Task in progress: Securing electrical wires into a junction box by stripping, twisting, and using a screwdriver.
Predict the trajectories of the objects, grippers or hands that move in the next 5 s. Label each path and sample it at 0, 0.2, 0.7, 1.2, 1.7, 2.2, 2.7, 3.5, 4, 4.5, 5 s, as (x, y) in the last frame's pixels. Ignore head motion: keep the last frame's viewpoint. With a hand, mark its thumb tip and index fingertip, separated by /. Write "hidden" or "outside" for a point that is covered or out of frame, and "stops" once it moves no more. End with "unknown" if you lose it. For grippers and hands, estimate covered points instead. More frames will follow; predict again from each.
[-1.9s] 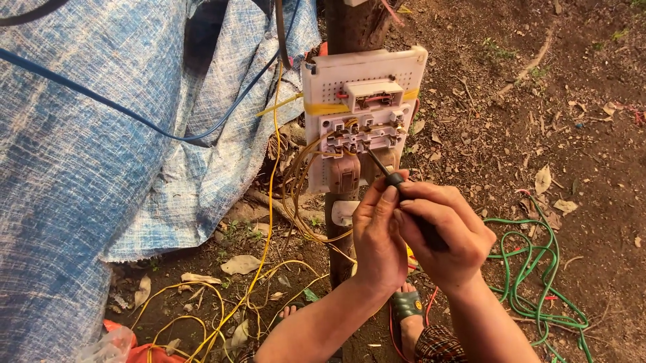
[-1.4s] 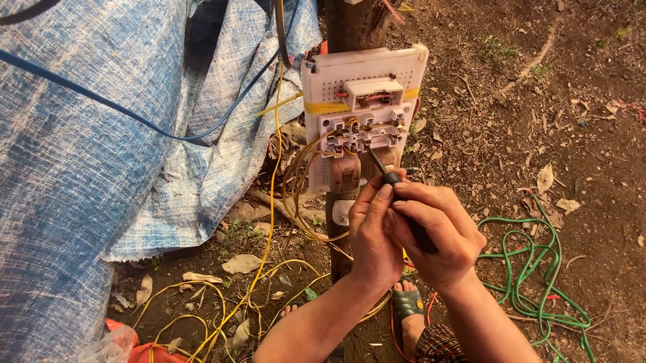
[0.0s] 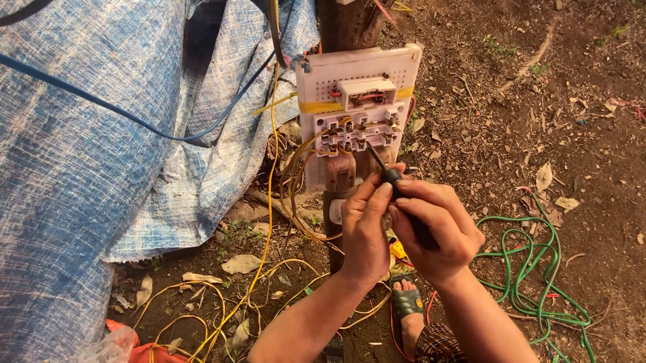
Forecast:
black-handled screwdriver: (399, 190) (408, 187) (409, 171) (409, 170) (398, 176) (375, 176) (361, 174) (431, 170) (423, 170) (439, 182) (431, 184)
left hand: (388, 188)/(400, 169) (399, 187)/(410, 159) (398, 176)/(402, 144) (399, 178)/(404, 145) (388, 179)/(394, 146) (364, 182)/(369, 150) (348, 176)/(356, 145) (367, 181)/(328, 173) (357, 180)/(325, 173) (351, 179)/(330, 166) (355, 178)/(340, 165)
right hand: (392, 202)/(399, 203) (400, 198)/(410, 198) (399, 180)/(410, 180) (400, 178)/(411, 179) (386, 181)/(398, 181) (366, 186)/(376, 186) (351, 182)/(359, 182) (435, 179)/(447, 176) (417, 177)/(431, 180) (448, 184)/(455, 189) (439, 188)/(447, 191)

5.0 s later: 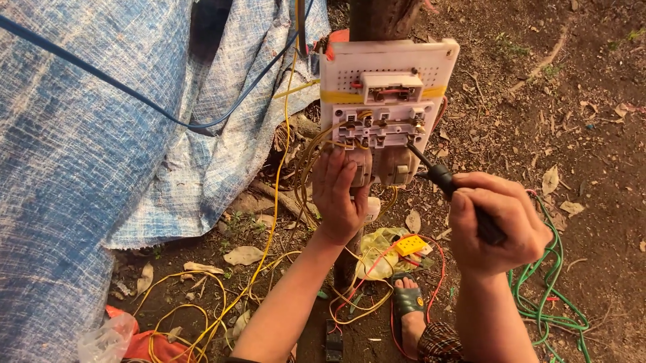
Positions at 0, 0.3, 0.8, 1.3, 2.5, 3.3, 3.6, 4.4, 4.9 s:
black-handled screwdriver: (450, 187) (451, 190) (420, 190) (404, 193) (400, 194) (406, 199) (403, 197) (427, 196) (505, 200)
left hand: (368, 177)/(354, 164) (369, 176)/(356, 164) (374, 181)/(357, 167) (372, 179)/(358, 164) (372, 178)/(358, 163) (373, 180)/(360, 166) (373, 180)/(361, 164) (369, 185)/(358, 178) (344, 130)/(330, 129)
right hand: (459, 191)/(467, 194) (463, 195)/(471, 200) (419, 199)/(432, 201) (397, 205)/(407, 209) (390, 207)/(401, 211) (400, 213)/(415, 214) (398, 209)/(412, 209) (429, 210)/(441, 209) (518, 229)/(533, 225)

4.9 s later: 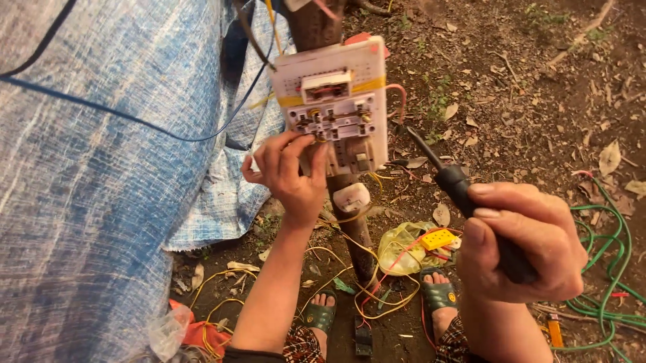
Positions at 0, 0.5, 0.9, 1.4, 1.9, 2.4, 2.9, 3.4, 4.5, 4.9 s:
black-handled screwdriver: (463, 194) (516, 206) (514, 208) (514, 206) (516, 213) (512, 212) (510, 211) (500, 210) (474, 209) (400, 171)
left hand: (328, 139)/(314, 139) (314, 142)/(314, 130) (319, 139)/(315, 132) (310, 116)/(309, 118) (313, 120)/(308, 121) (317, 136)/(313, 140) (303, 139)/(316, 133) (321, 137)/(319, 131) (331, 138)/(322, 142) (317, 147)/(316, 138)
right hand: (475, 222)/(496, 218) (539, 240)/(552, 237) (539, 244)/(553, 240) (541, 244)/(556, 238) (547, 248)/(563, 244) (541, 248)/(559, 244) (536, 248)/(555, 244) (525, 245)/(541, 239) (482, 233)/(505, 227) (394, 189)/(405, 175)

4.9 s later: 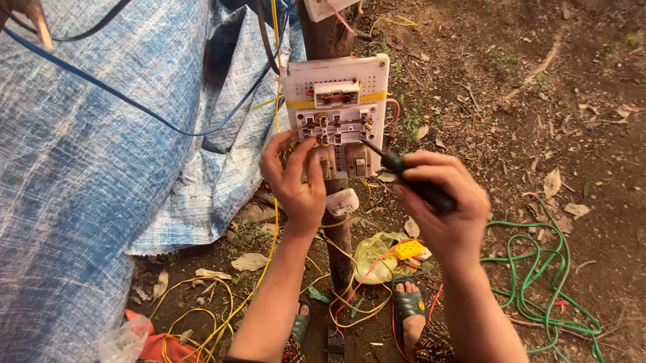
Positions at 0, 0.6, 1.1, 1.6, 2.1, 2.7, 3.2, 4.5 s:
black-handled screwdriver: (404, 172) (370, 168) stops
left hand: (317, 148)/(318, 138) (332, 149)/(332, 137) (334, 154)/(332, 136) (336, 155)/(335, 136) (335, 157)/(334, 139) (335, 156)/(334, 139) (333, 155)/(326, 137) (335, 158)/(332, 140)
right hand: (397, 189)/(409, 176) (368, 173)/(374, 171) (371, 178)/(379, 177) (373, 175)/(381, 175) (372, 176)/(381, 176) stops

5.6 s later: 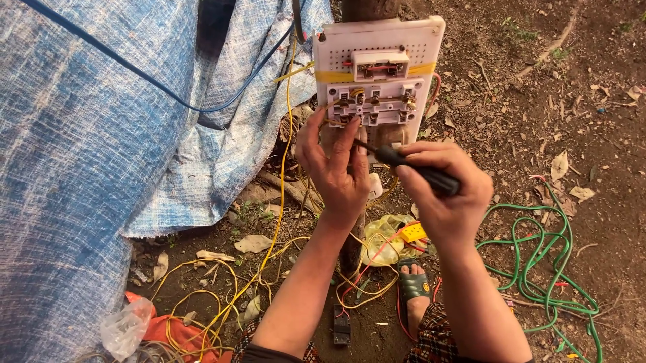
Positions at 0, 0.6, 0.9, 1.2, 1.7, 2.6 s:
black-handled screwdriver: (402, 163) (410, 155) (402, 161) (450, 153) (470, 162) (401, 163)
left hand: (359, 139)/(361, 118) (358, 140)/(359, 120) (359, 139)/(360, 119) (360, 131)/(349, 124) (357, 120)/(355, 123) (354, 137)/(350, 122)
right hand: (402, 161)/(411, 162) (408, 157)/(417, 159) (399, 160)/(408, 162) (450, 162)/(468, 155) (473, 175)/(496, 168) (396, 179)/(408, 165)

